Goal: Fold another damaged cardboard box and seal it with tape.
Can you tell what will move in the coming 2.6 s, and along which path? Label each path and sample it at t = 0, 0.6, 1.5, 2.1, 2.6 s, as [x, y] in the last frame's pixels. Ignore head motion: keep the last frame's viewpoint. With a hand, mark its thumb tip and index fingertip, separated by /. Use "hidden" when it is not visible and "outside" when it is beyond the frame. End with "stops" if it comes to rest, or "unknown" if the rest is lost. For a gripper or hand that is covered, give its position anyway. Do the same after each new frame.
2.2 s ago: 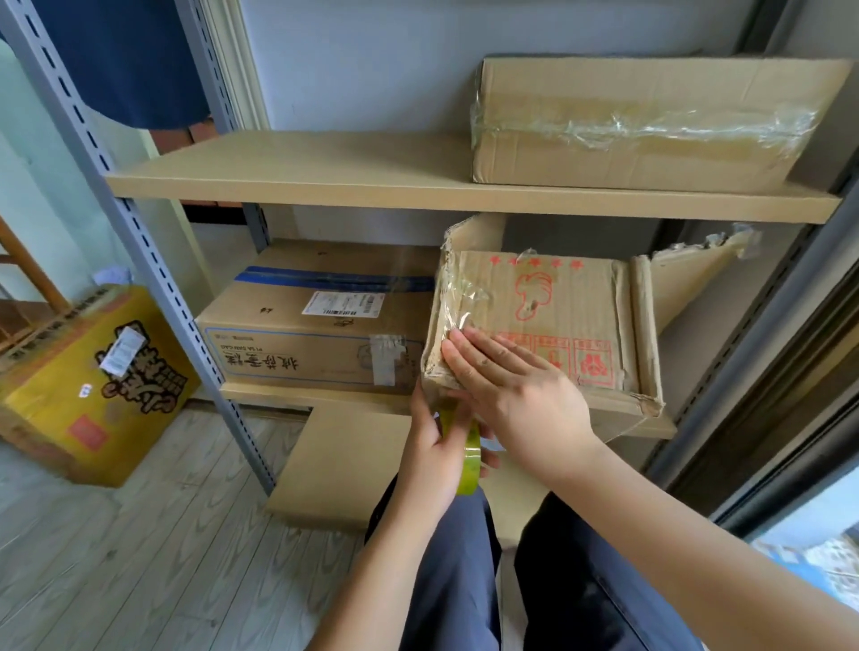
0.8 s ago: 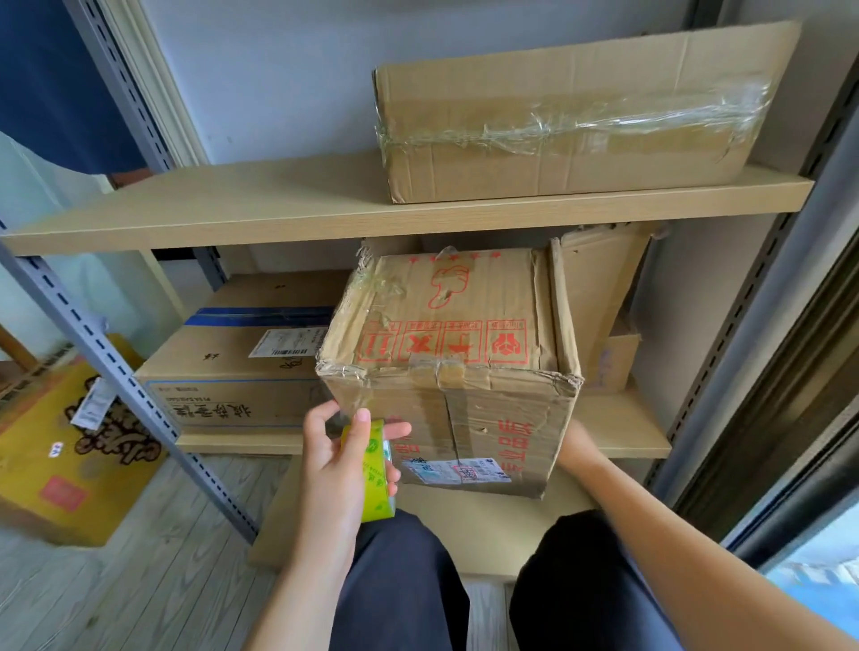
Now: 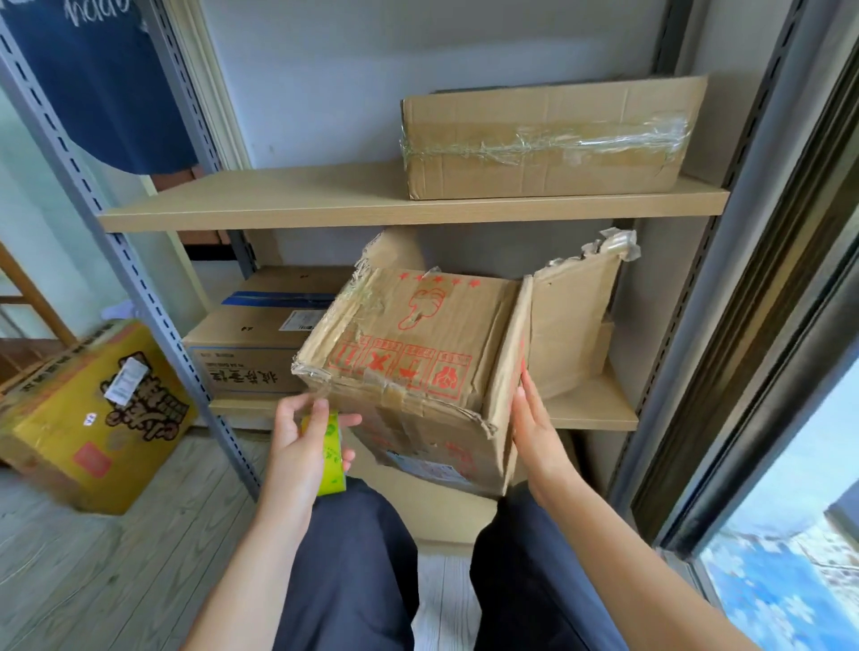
torn cardboard box with red print: [429, 365] [527, 391] [593, 363] [496, 398] [430, 388]
yellow-green tape roll: [327, 454] [414, 470] [489, 474] [398, 548] [361, 532]
left hand: [324, 395]/[325, 396] [429, 419]/[429, 385] [515, 409]/[495, 362] [411, 480]/[414, 453] [317, 480]/[327, 475]
right hand: [513, 383]/[511, 363] [649, 345]/[580, 346] [648, 328]/[649, 364] [572, 391]/[553, 402] [516, 395]/[513, 347]

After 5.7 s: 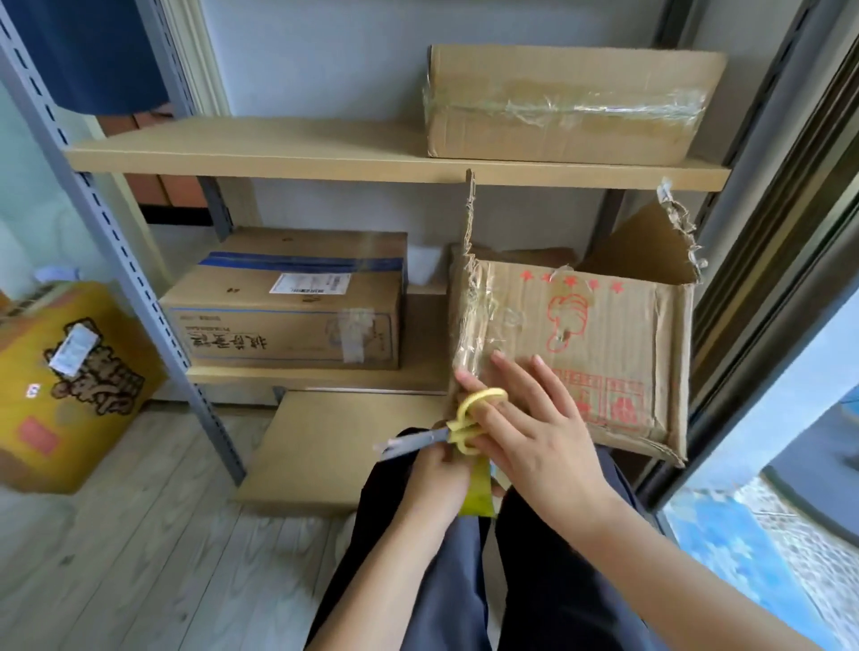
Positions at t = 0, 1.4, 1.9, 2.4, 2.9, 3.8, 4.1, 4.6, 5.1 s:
torn cardboard box with red print: [580, 346] [552, 373] [552, 373] [552, 373] [552, 373] [546, 357] [548, 330] [554, 330] [560, 368]
yellow-green tape roll: [476, 489] [478, 560] [491, 606] [499, 624] [500, 610] [502, 610] [485, 559] [463, 485] [393, 534]
yellow-handled scissors: [450, 432] [532, 511] [531, 529] [550, 554] [641, 600] [502, 457] [491, 412] [542, 374] [683, 403]
left hand: [477, 453]/[485, 447] [494, 496]/[493, 500] [498, 537]/[498, 537] [509, 553]/[510, 555] [517, 546]/[497, 545] [482, 547]/[515, 562] [467, 501]/[492, 516] [479, 436]/[467, 431] [417, 459]/[412, 465]
right hand: [468, 428]/[473, 408] [538, 518]/[560, 538] [529, 541]/[554, 571] [559, 563]/[570, 589] [649, 639]/[681, 627] [518, 456]/[519, 419] [513, 412]/[513, 370] [536, 400]/[544, 361] [635, 389]/[653, 397]

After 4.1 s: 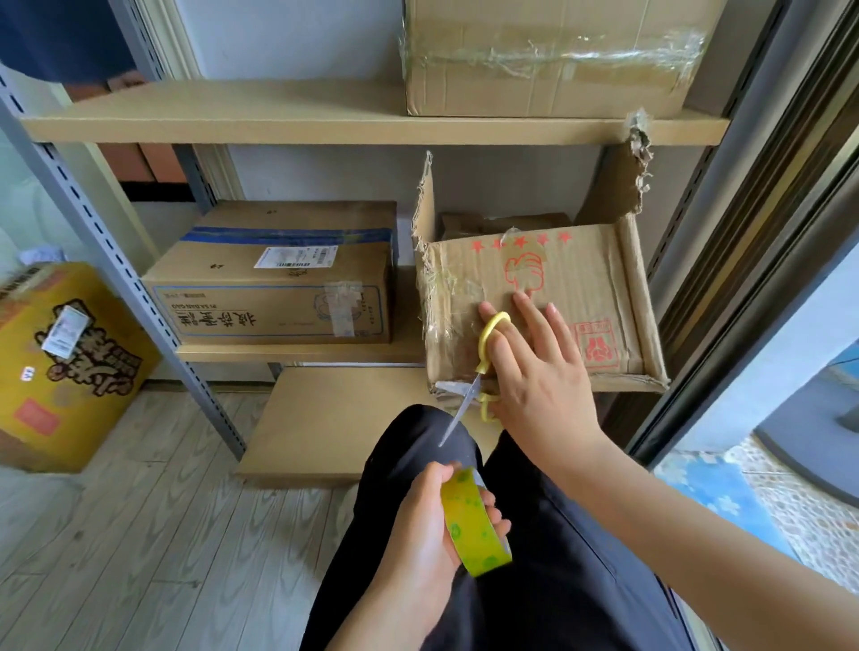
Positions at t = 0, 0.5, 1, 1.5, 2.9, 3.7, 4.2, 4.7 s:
torn cardboard box with red print: [537, 295] [541, 295] [550, 334] [555, 339] [530, 370] [512, 358] [509, 370] [500, 369]
yellow-green tape roll: [474, 522] [452, 453] [380, 501] [541, 451] [406, 307] [377, 301] [401, 306] [376, 314]
yellow-handled scissors: [479, 380] [527, 340] [674, 365] [681, 329] [666, 301] [538, 322] [577, 296] [585, 312]
left hand: [456, 468]/[480, 481] [467, 404]/[455, 400] [402, 429]/[399, 434] [560, 401]/[569, 405] [445, 325]/[426, 292] [421, 310]/[400, 285] [449, 315]/[408, 294] [445, 322]/[407, 298]
right hand: [501, 379]/[500, 337] [521, 367]/[529, 327] [624, 353]/[643, 361] [646, 339]/[677, 346] [644, 330]/[660, 344] [544, 346]/[539, 327] [570, 318]/[571, 326] [571, 335]/[577, 328]

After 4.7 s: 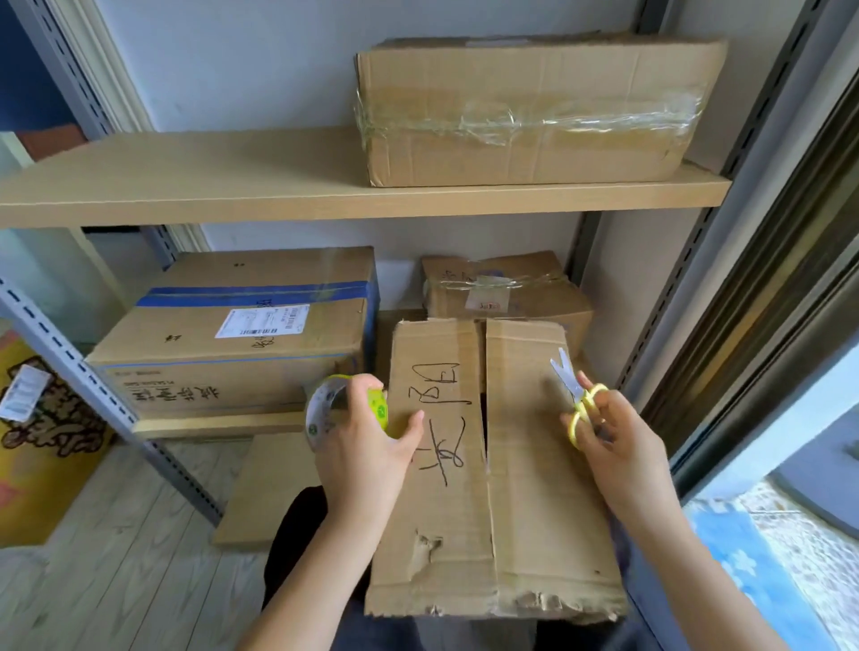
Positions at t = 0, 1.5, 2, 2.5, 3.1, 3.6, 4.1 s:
torn cardboard box with red print: [489, 470] [489, 456] [494, 441] [491, 420] [478, 413] [476, 448] [485, 460]
yellow-green tape roll: [345, 411] [388, 349] [394, 352] [406, 347] [414, 333] [391, 383] [410, 390]
yellow-handled scissors: [581, 399] [537, 332] [508, 322] [490, 286] [495, 291] stops
left hand: [424, 412]/[380, 389] [438, 357]/[398, 336] [460, 368]/[421, 351] [447, 354]/[412, 340] [428, 310]/[436, 295] [441, 366]/[429, 359] [463, 383]/[453, 371]
right hand: [567, 421]/[574, 416] [538, 352]/[543, 349] [521, 334]/[523, 323] [516, 292]/[509, 293] [415, 292]/[423, 283] [480, 339]/[464, 334] [469, 349]/[464, 346]

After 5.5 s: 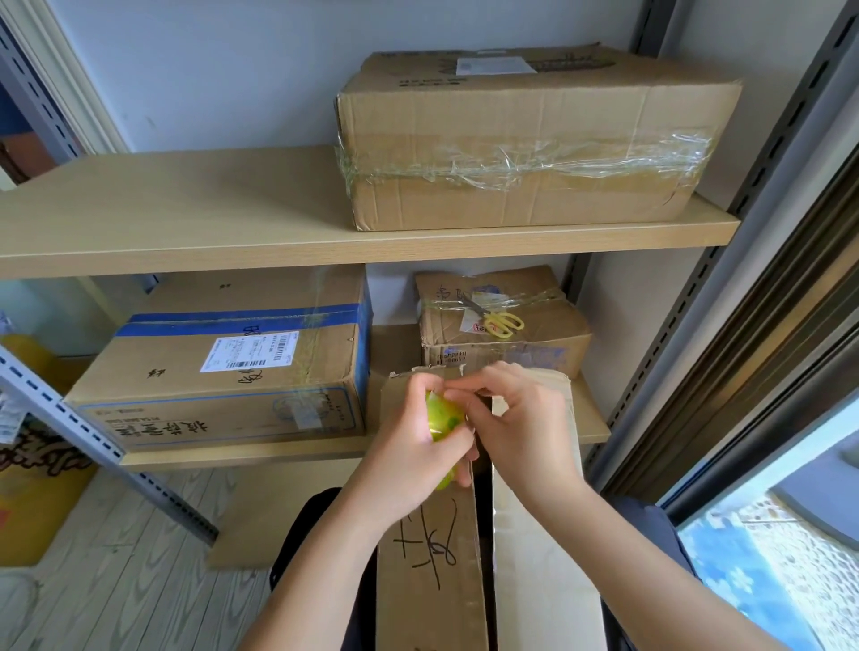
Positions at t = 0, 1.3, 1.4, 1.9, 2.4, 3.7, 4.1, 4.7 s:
yellow-green tape roll: [443, 430] [528, 516] [514, 536] [560, 532] [622, 489] [508, 508] [508, 504] [515, 510]
left hand: [469, 423]/[460, 395] [542, 506]/[479, 428] [518, 484]/[467, 431] [511, 391]/[456, 359] [544, 415]/[538, 415] [516, 398]/[502, 393] [481, 398]/[478, 381] [497, 395]/[492, 383]
right hand: [455, 392]/[449, 386] [556, 397]/[548, 398] [559, 400]/[548, 410] [613, 419]/[604, 428] [661, 404]/[646, 407] [513, 375]/[508, 379] [512, 370]/[508, 378] [519, 377]/[514, 380]

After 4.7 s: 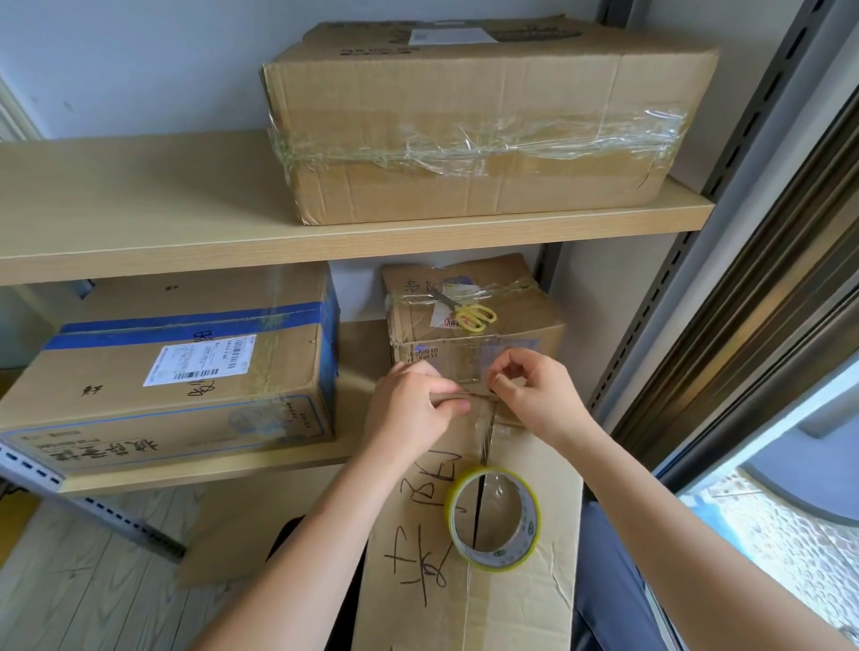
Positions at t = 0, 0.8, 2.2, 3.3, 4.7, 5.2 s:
torn cardboard box with red print: [472, 523] [473, 530] [473, 543] [468, 563] [437, 463] [444, 471]
yellow-green tape roll: [493, 517] [495, 518] [497, 502] [489, 556] [444, 452] [463, 545]
left hand: [471, 396]/[464, 383] [487, 382]/[473, 406] [518, 405]/[512, 389] [499, 437]/[499, 381] [394, 403]/[431, 365] [401, 423]/[456, 387]
right hand: [492, 375]/[487, 379] [493, 382]/[487, 387] [455, 547]/[486, 529] [498, 514]/[460, 559] [435, 459]/[448, 478] [452, 556]/[427, 591]

